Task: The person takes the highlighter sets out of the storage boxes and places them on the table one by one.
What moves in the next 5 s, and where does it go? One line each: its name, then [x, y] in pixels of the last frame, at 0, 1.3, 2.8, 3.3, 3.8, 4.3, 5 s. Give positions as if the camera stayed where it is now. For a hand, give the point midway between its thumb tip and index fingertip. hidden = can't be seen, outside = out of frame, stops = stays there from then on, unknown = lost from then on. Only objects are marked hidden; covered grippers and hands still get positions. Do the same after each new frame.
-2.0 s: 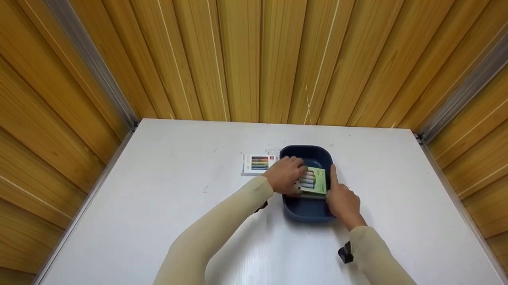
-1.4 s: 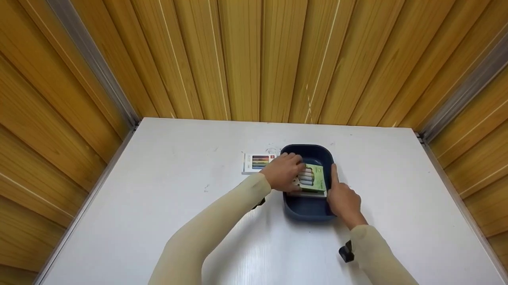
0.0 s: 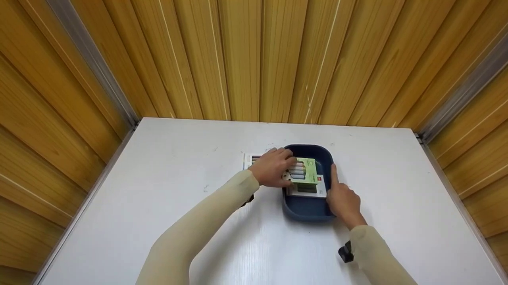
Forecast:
green panda highlighter box: [299, 170] [290, 167] [279, 173] [275, 175] [271, 178] [267, 180] [264, 182]
left hand: [298, 176] [291, 172] [283, 177] [279, 180] [276, 183] [271, 185] [269, 186]

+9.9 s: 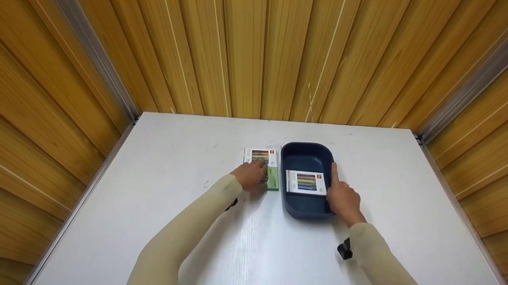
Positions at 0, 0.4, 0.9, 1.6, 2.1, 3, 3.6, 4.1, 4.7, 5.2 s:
white highlighter box with red logo: [306, 182] [306, 182] [306, 182] [306, 182] [306, 183] [307, 183] [307, 179] [307, 179] [302, 175] [295, 175]
left hand: [271, 179] [274, 172] [290, 168] [307, 173] [308, 185] [306, 188] [306, 185] [308, 184] [302, 181] [295, 180]

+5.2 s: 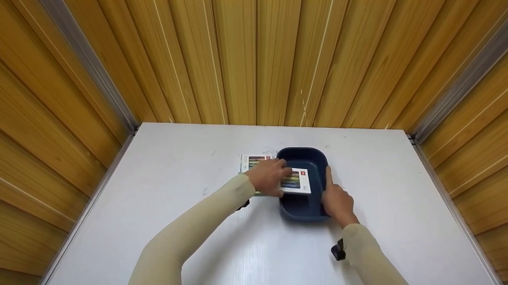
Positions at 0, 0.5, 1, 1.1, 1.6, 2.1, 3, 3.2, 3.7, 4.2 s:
white highlighter box with red logo: [291, 180] [286, 180] [278, 181] [277, 181] [274, 184] [269, 189] [260, 196] [259, 198] [259, 202] [259, 208]
left hand: [290, 185] [287, 186] [279, 187] [278, 186] [276, 189] [273, 193] [265, 201] [263, 203] [261, 207] [260, 213]

